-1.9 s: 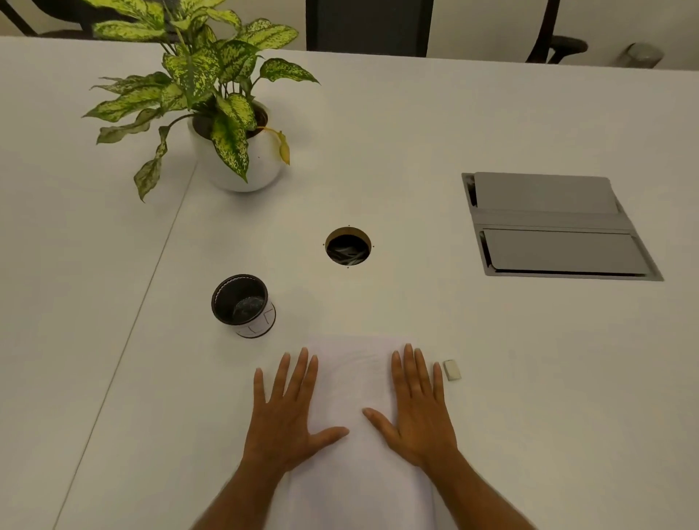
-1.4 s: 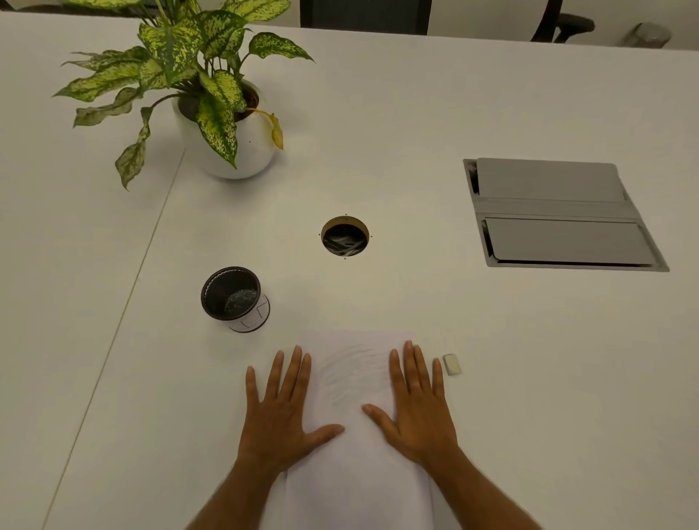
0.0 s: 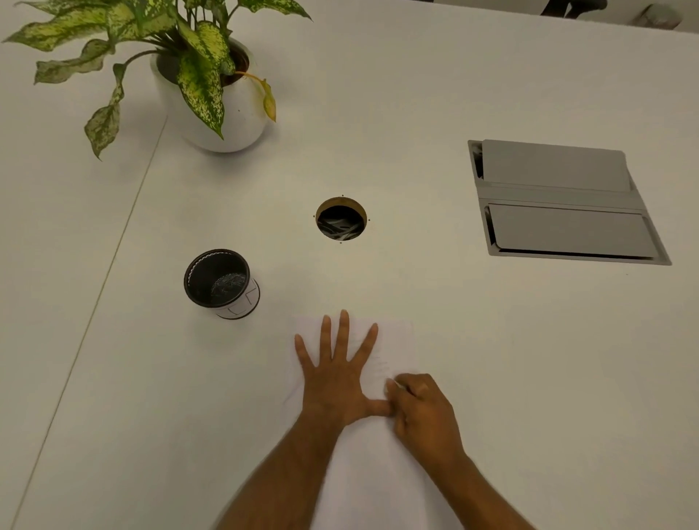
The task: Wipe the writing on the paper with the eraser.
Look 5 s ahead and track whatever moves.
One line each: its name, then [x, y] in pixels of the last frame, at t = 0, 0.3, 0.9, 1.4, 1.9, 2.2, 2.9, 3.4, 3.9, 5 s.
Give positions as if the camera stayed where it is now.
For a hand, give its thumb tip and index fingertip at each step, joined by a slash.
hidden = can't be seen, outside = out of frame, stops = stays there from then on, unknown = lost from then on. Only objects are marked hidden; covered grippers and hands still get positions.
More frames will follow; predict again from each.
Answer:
small white eraser: [394, 384] [389, 358] [390, 367] [384, 355] [386, 369] [387, 378] [382, 369] [379, 362] [379, 377] [388, 383]
left hand: [400, 401]/[369, 326] [401, 397]/[369, 326] [402, 399]/[370, 324] [402, 395]/[370, 325] [404, 398]/[367, 326] [399, 395]/[360, 323] [400, 397]/[360, 325] [399, 399]/[348, 320] [391, 390]/[348, 320] [397, 403]/[348, 318]
right hand: [392, 396]/[391, 392] [394, 384]/[391, 374] [395, 394]/[390, 387] [385, 383]/[382, 371] [381, 357]/[377, 355] [387, 394]/[386, 397] [375, 368]/[375, 360] [383, 372]/[379, 369] [383, 403]/[381, 391] [396, 403]/[389, 395]

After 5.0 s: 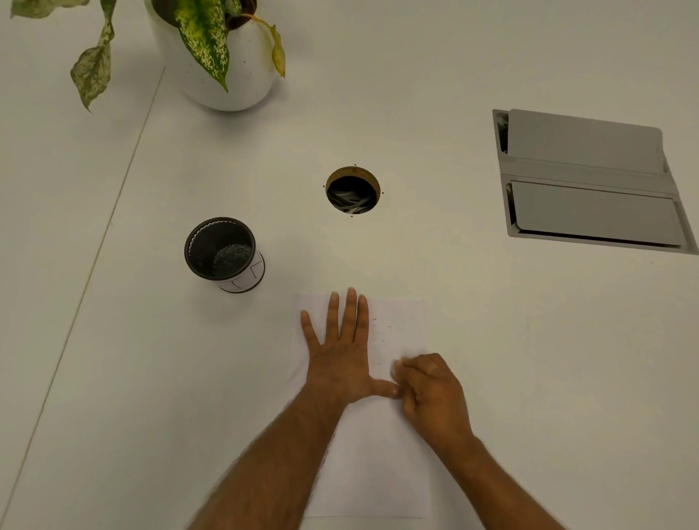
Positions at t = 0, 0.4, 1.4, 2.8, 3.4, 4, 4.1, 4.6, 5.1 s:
small white eraser: [396, 365] [389, 326] [382, 357] [379, 363] [378, 365] [378, 367] [373, 367] hidden hidden
left hand: [406, 385]/[357, 296] [405, 383]/[359, 298] [396, 372]/[357, 296] [389, 378]/[353, 292] [395, 391]/[354, 294] [392, 390]/[350, 293] [387, 386]/[350, 293] [385, 371]/[349, 293] [393, 397]/[348, 294]
right hand: [405, 386]/[398, 377] [396, 351]/[390, 340] [382, 369]/[383, 368] [385, 386]/[380, 379] [372, 332]/[368, 330] [385, 374]/[379, 376] [377, 374]/[373, 377] [369, 365]/[367, 362] [367, 329]/[362, 328]

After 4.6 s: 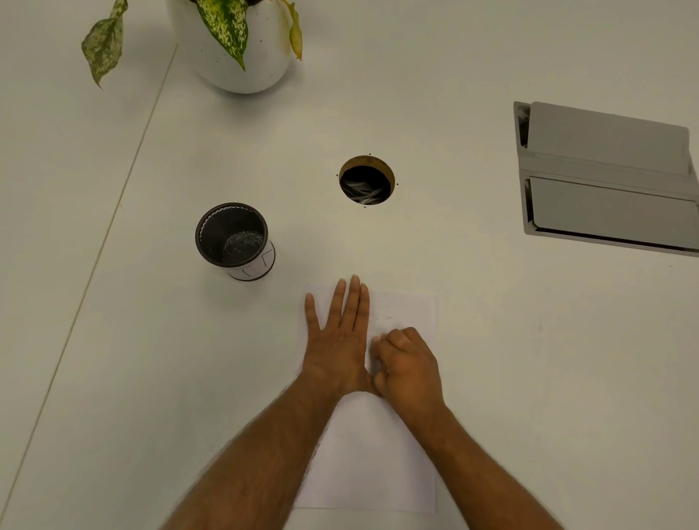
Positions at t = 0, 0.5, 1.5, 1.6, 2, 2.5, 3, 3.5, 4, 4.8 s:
small white eraser: hidden hidden [380, 360] [380, 353] [376, 306] [383, 346] [372, 350] [375, 355] [377, 361] [367, 306]
left hand: [394, 366]/[360, 286] [402, 393]/[359, 287] [387, 382]/[353, 284] [388, 378]/[354, 284] [389, 389]/[355, 287] [388, 389]/[349, 285] [386, 373]/[351, 284] [388, 390]/[351, 286] stops
right hand: [377, 359]/[376, 356] [377, 323]/[372, 322] [382, 377]/[381, 370] [377, 369]/[380, 364] [382, 319]/[376, 319] [387, 355]/[384, 351] [369, 370]/[373, 361] [368, 314]/[365, 315] [383, 369]/[380, 368] [372, 323]/[368, 320]

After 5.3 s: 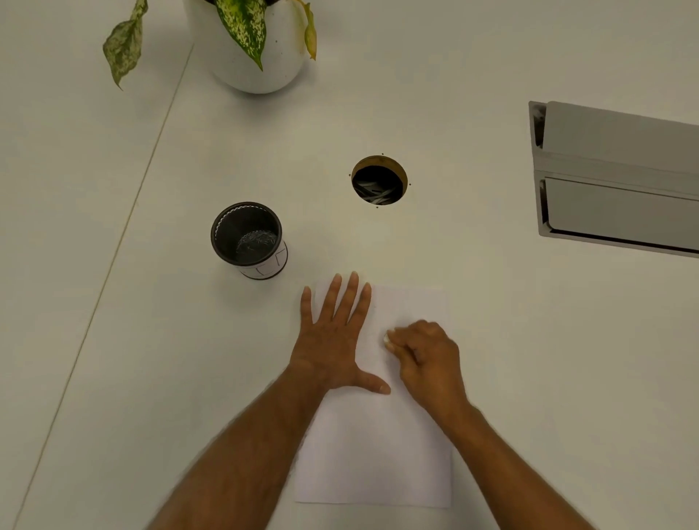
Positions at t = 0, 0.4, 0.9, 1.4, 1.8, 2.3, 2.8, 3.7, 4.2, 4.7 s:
small white eraser: [388, 338] [382, 368] [375, 320] [376, 307] [378, 366] hidden hidden [375, 365] [376, 361] [377, 356]
right hand: [393, 346]/[390, 349] [390, 389]/[384, 379] [380, 340]/[375, 335] [384, 313]/[380, 318] [381, 386]/[379, 378] [372, 336]/[370, 335] [376, 321]/[368, 320] [381, 388]/[376, 375] [369, 324]/[365, 323] [386, 367]/[380, 360]

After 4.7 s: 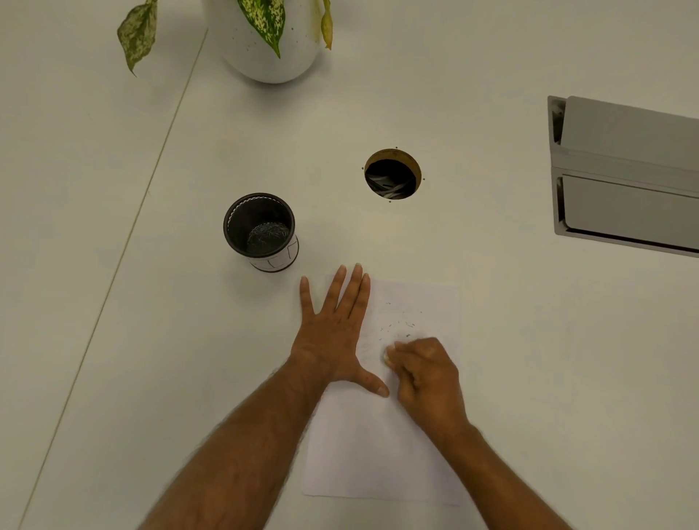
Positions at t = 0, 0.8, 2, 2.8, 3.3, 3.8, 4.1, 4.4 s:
small white eraser: [388, 352] [370, 337] [376, 354] [388, 311] [379, 361] [375, 361] [369, 332] hidden
left hand: [390, 388]/[360, 276] [385, 373]/[361, 277] [387, 374]/[363, 274] [392, 384]/[362, 276] [387, 385]/[355, 284] [385, 384]/[351, 280] [386, 378]/[352, 278] [388, 389]/[352, 279]
right hand: [396, 364]/[390, 356] [366, 351]/[372, 344] [377, 371]/[378, 366] [391, 313]/[390, 308] [387, 379]/[381, 366] [373, 384]/[377, 372] [367, 345]/[369, 340] [368, 315]/[366, 314]

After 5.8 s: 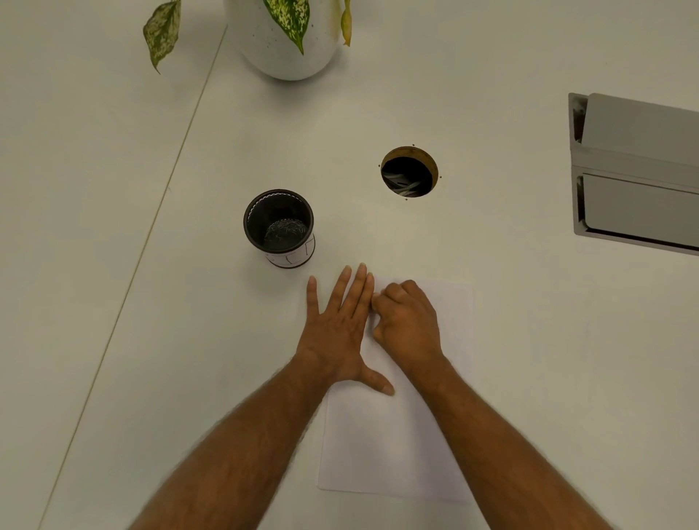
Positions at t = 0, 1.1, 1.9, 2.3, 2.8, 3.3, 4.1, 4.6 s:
small white eraser: hidden [382, 360] [376, 346] [369, 309] [366, 335] [362, 349] [362, 303] [360, 304]
left hand: [395, 384]/[366, 275] [390, 383]/[357, 277] [389, 382]/[357, 277] [390, 385]/[357, 278] [388, 381]/[356, 279] [384, 370]/[356, 278] [390, 383]/[348, 278] [391, 382]/[347, 278]
right hand: [379, 318]/[377, 313] [385, 375]/[384, 364] [371, 362]/[376, 354] [375, 326]/[372, 312] [361, 344]/[369, 336] [354, 353]/[361, 350] [368, 319]/[363, 311] [368, 322]/[361, 315]

